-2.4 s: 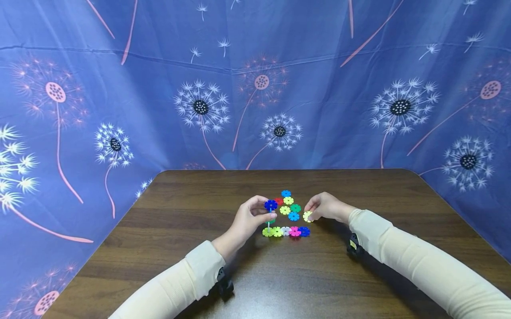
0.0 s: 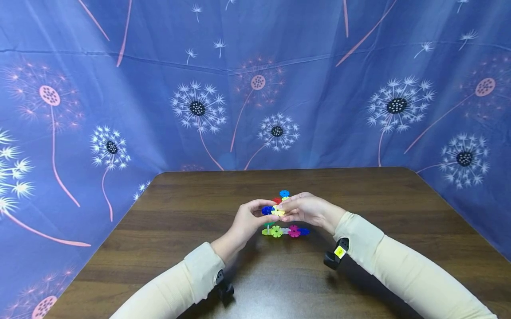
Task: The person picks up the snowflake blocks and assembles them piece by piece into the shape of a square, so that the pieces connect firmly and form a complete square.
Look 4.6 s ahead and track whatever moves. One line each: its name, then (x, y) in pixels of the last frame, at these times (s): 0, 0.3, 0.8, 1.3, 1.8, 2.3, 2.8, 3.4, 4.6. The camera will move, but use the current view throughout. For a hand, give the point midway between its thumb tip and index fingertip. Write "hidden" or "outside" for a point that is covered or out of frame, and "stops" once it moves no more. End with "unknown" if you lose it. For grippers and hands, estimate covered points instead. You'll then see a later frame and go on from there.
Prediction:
right hand: (283, 209) (285, 209) (296, 199) (299, 203) (299, 208) (299, 210) (300, 208) (297, 202) (291, 207)

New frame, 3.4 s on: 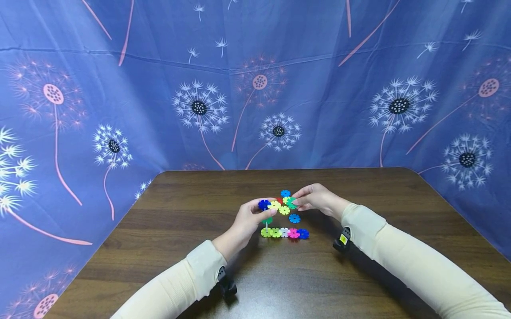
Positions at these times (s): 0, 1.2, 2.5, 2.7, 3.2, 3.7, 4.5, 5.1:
green snowflake block: (291, 203) (285, 208) stops
right hand: (298, 202) (292, 207) (289, 206) (293, 202) (298, 210) (297, 218) (300, 220) (302, 214)

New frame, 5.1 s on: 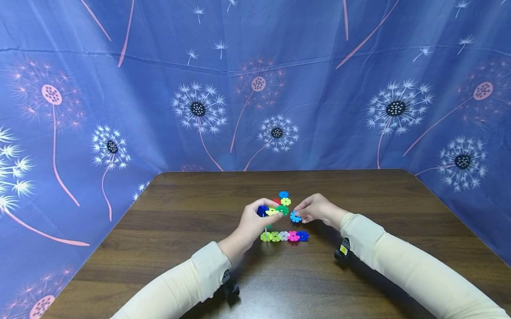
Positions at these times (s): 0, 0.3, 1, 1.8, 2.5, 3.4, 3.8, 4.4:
right hand: (300, 215) (302, 212) (300, 211) (298, 212) (296, 212) (299, 201) (298, 197) (293, 199)

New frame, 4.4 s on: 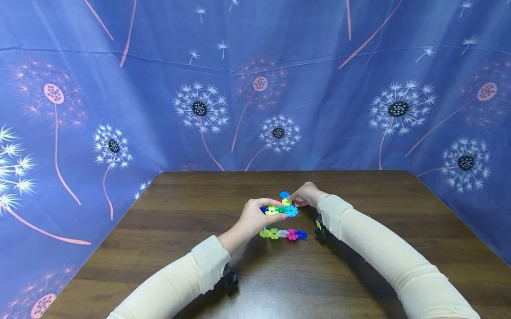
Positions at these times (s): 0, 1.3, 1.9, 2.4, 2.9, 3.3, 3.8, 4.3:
yellow snowflake block: (287, 202) (289, 200) (295, 200) (304, 206) (302, 208) (300, 209) (301, 206) (300, 203)
left hand: (291, 212) (291, 213) (292, 212) (291, 211) (292, 211) (291, 211) (294, 210) (301, 207)
right hand: (295, 199) (296, 199) (302, 199) (310, 205) (308, 207) (305, 208) (306, 205) (303, 201)

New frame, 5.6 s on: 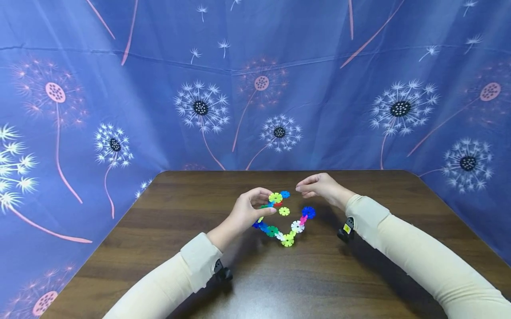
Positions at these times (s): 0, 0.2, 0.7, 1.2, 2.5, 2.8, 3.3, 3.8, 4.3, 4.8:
yellow snowflake block: (260, 220) (260, 220) (258, 222) (259, 223) (267, 229) (267, 229) (266, 229) (268, 228) stops
green snowflake block: hidden hidden (263, 216) (262, 216) (267, 221) (267, 221) (266, 221) (269, 220) (273, 221) (273, 222)
light blue snowflake block: (271, 205) (269, 206) (267, 209) (265, 212) (267, 213) (267, 214) (266, 214) hidden hidden hidden
yellow snowflake block: (275, 198) (273, 198) (269, 200) (267, 202) (266, 206) stops
light blue snowflake block: (285, 194) (285, 194) (285, 194) (285, 195) (283, 198) (282, 204) stops
right hand: (302, 189) (299, 187) (290, 191) (290, 196) (288, 198) (286, 205) (283, 209) (281, 207) (282, 205) (285, 202)

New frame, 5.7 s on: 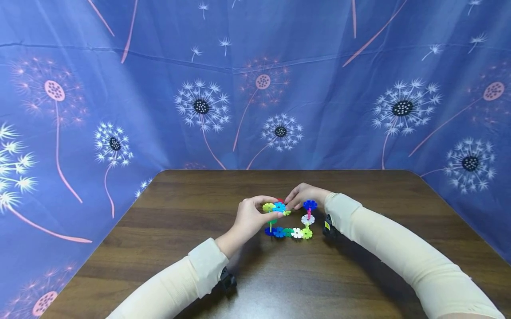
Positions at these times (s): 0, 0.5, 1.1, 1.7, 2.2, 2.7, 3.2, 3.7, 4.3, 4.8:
yellow snowflake block: (287, 213) (287, 212) (286, 210) (284, 199) (290, 204) (288, 207) stops
right hand: (290, 207) (290, 213) (291, 213) (289, 203) (295, 205) (293, 210) (291, 211) (292, 207) (296, 191) (284, 198)

